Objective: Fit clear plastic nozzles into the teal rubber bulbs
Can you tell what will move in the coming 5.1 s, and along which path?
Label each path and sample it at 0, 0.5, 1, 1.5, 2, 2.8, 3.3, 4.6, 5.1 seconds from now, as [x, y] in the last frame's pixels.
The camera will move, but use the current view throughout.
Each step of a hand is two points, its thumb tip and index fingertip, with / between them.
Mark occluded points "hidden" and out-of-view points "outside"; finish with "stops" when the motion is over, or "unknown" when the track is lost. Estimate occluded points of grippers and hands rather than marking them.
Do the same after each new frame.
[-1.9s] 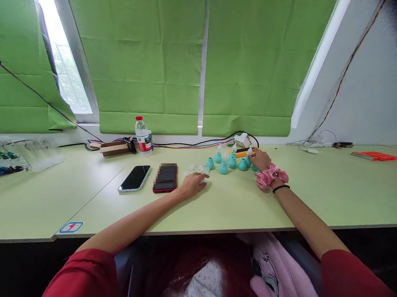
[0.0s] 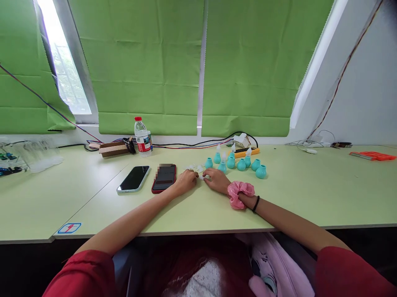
left hand: [193, 179]/[198, 178] [194, 176]/[200, 176] [201, 175]/[201, 172] [200, 174]/[201, 172] [199, 174]/[202, 173] [198, 178]/[206, 168] [200, 176]/[204, 163] [205, 175]/[202, 176] [204, 173]/[201, 174]
right hand: [205, 179]/[202, 179] [203, 184]/[197, 182] [204, 178]/[200, 174] [203, 179]/[201, 170] [203, 177]/[202, 168] [204, 176]/[203, 169] [204, 174]/[204, 168] [201, 176]/[198, 168] [206, 174]/[202, 162]

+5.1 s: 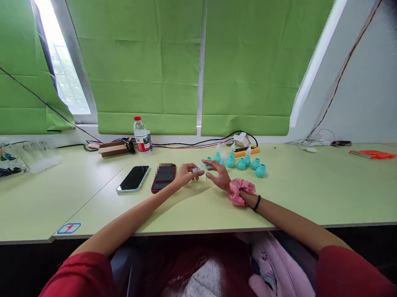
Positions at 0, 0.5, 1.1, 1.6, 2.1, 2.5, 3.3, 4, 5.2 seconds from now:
teal rubber bulb: [208, 163] [208, 163] [209, 165] [208, 167] [204, 167] [198, 174] [199, 182] [194, 172] [201, 179]
clear plastic nozzle: [198, 171] [198, 171] [199, 172] [200, 173] [196, 167] [194, 168] [202, 171] [204, 173] [209, 178]
left hand: [204, 173]/[201, 173] [204, 174]/[202, 172] [206, 175]/[202, 178] [206, 178]/[204, 175] [201, 166]/[200, 170] [198, 163]/[197, 172] [204, 170]/[206, 175] [204, 178]/[200, 174] [208, 185]/[205, 177]
right hand: [206, 173]/[202, 161] [206, 172]/[207, 162] [208, 171]/[207, 163] [211, 170]/[207, 164] [207, 170]/[205, 165] [203, 173]/[203, 169] [202, 176]/[200, 171] [206, 178]/[203, 172] [206, 177]/[207, 178]

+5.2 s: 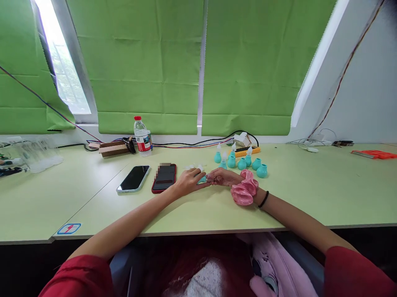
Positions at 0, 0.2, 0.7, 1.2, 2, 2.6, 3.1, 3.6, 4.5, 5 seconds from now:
teal rubber bulb: [202, 179] [199, 175] [192, 171] [192, 171] [195, 174] [195, 175] [194, 176] [194, 177] [237, 173] [241, 168]
clear plastic nozzle: [210, 178] [207, 172] [202, 168] [203, 172] [206, 178] [206, 175] [205, 172] [203, 169] [236, 162] [240, 158]
left hand: [209, 185]/[206, 177] [208, 177]/[205, 172] [201, 171]/[200, 166] [202, 175]/[200, 170] [203, 179]/[203, 175] [205, 177]/[204, 175] [204, 174]/[202, 172] [203, 173]/[200, 171] [193, 166]/[197, 165] [195, 180]/[196, 176]
right hand: [207, 177]/[208, 178] [206, 168]/[206, 173] [208, 179]/[204, 174] [209, 176]/[204, 171] [211, 179]/[206, 180] [210, 173]/[207, 177] [211, 171]/[207, 176] [208, 168]/[204, 174] [233, 152]/[236, 158] [240, 150]/[243, 154]

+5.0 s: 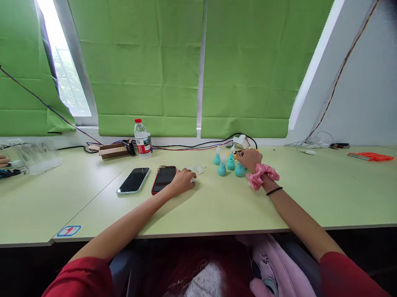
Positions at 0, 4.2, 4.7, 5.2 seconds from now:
left hand: [194, 182]/[196, 178] [202, 182]/[202, 179] [202, 178]/[201, 175] [201, 174]/[200, 171]

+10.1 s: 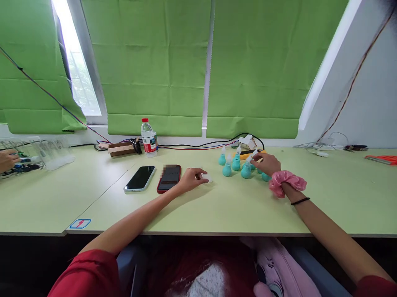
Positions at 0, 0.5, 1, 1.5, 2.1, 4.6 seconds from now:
clear plastic nozzle: [206, 177] [209, 181] [209, 182] [209, 184] [207, 183] [211, 184]
teal rubber bulb: hidden hidden [253, 166] [253, 167] [233, 171] hidden
left hand: [208, 181]/[208, 175] [209, 185]/[211, 179] [212, 186]/[211, 182] [212, 188]/[210, 183] [205, 187]/[208, 182] [215, 189]/[216, 187]
right hand: [251, 162]/[253, 161] [246, 171]/[251, 169] [256, 163]/[251, 162] [253, 170]/[251, 164] [229, 172]/[228, 164] unknown

